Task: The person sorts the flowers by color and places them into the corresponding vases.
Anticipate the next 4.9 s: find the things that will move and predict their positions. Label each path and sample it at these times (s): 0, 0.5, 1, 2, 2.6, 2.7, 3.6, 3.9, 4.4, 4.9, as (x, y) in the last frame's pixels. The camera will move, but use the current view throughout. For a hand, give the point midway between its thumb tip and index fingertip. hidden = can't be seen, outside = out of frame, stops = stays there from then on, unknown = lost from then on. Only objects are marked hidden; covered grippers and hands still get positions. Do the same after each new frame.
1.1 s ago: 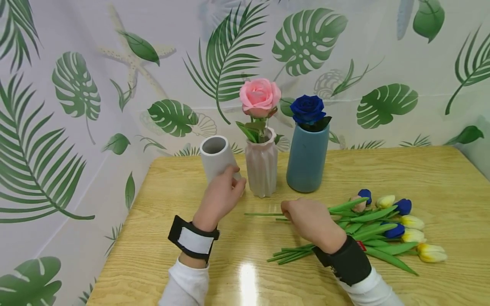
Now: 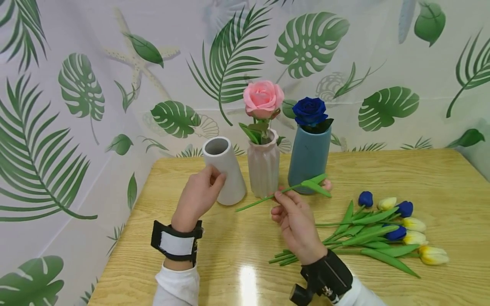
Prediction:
pink tulip: (291, 189) (316, 179) (372, 178) (277, 117) (259, 130) stops
yellow and white tulip: (357, 224) (357, 224) (357, 224) (357, 224) (357, 224) (357, 224) (359, 224) (356, 217) (350, 192) (357, 199)
left hand: (232, 176) (238, 180) (260, 168) (263, 162) (262, 163) (262, 164) (261, 171) stops
right hand: (283, 188) (297, 179) (324, 169) (282, 131) (283, 163) (285, 168) (309, 219) (306, 206) (316, 173) (328, 187)

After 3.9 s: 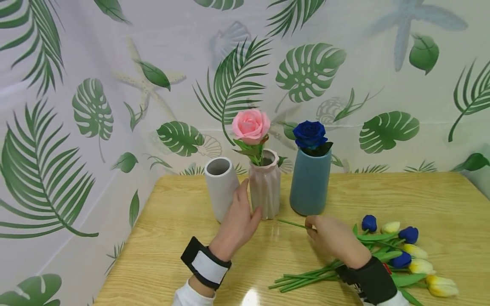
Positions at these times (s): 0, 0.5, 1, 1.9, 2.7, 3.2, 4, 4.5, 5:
yellow and white tulip: (358, 240) (351, 214) (359, 221) (350, 219) (338, 208) (330, 208) (322, 203) (327, 218) (303, 203)
left hand: (260, 189) (258, 187) (260, 187) (262, 188) (263, 190) (258, 191) (223, 189) (231, 182) (231, 181)
right hand: (308, 226) (317, 192) (330, 207) (324, 203) (316, 199) (316, 201) (308, 193) (290, 195) (266, 176)

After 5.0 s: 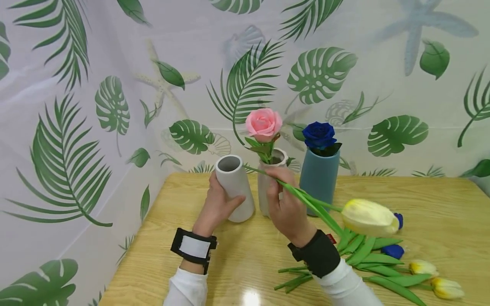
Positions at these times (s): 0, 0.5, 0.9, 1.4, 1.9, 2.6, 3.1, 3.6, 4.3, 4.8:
yellow and white tulip: (312, 201) (289, 166) (226, 143) (222, 146) stops
blue tulip: (354, 259) (354, 259) (354, 259) (354, 259) (354, 259) (348, 255) (334, 237) (333, 239) (331, 235) (320, 218)
right hand: (277, 173) (260, 158) (247, 159) (263, 215) unknown

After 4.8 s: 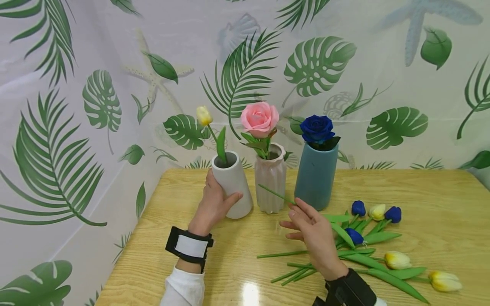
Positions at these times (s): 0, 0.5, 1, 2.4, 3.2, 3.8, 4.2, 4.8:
blue tulip: (318, 217) (313, 230) (306, 231) (320, 210) (372, 226) (383, 172) (377, 124) (318, 140)
left hand: (237, 178) (237, 178) (238, 178) (236, 181) (285, 205) (302, 201) (310, 175) (311, 178)
right hand: (297, 200) (294, 217) (290, 219) (296, 206) (332, 193) (346, 155) (336, 141) (331, 155)

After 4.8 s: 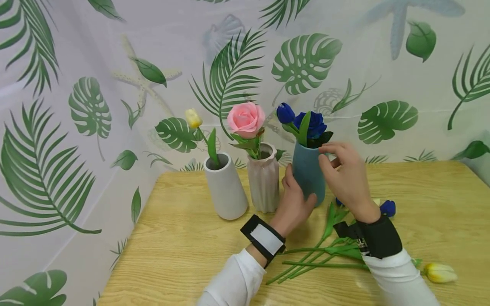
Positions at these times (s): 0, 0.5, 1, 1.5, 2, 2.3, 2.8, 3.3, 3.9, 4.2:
yellow and white tulip: (363, 266) (363, 266) (363, 266) (365, 257) (359, 258) (358, 257) (350, 235) (353, 241) (357, 242) (353, 240)
left hand: (303, 176) (292, 186) (282, 184) (284, 186) (279, 182) (279, 183) (264, 179) stops
right hand: (321, 153) (310, 183) (299, 251) (294, 239) (292, 234) (293, 231) (288, 199) (296, 205) (301, 212) (294, 210)

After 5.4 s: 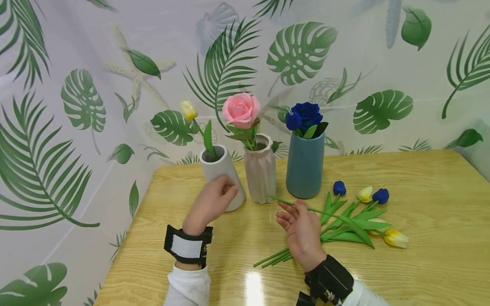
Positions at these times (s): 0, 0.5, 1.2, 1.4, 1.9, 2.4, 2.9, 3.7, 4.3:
yellow and white tulip: (341, 218) (337, 215) (312, 210) (312, 213) (312, 208) (310, 206) (321, 199) (270, 170) (206, 136)
left hand: (245, 186) (235, 188) (230, 188) (224, 185) (224, 171) stops
right hand: (300, 197) (296, 196) (278, 206) (283, 208) (293, 200) (288, 198) (281, 191) (242, 155) (229, 146)

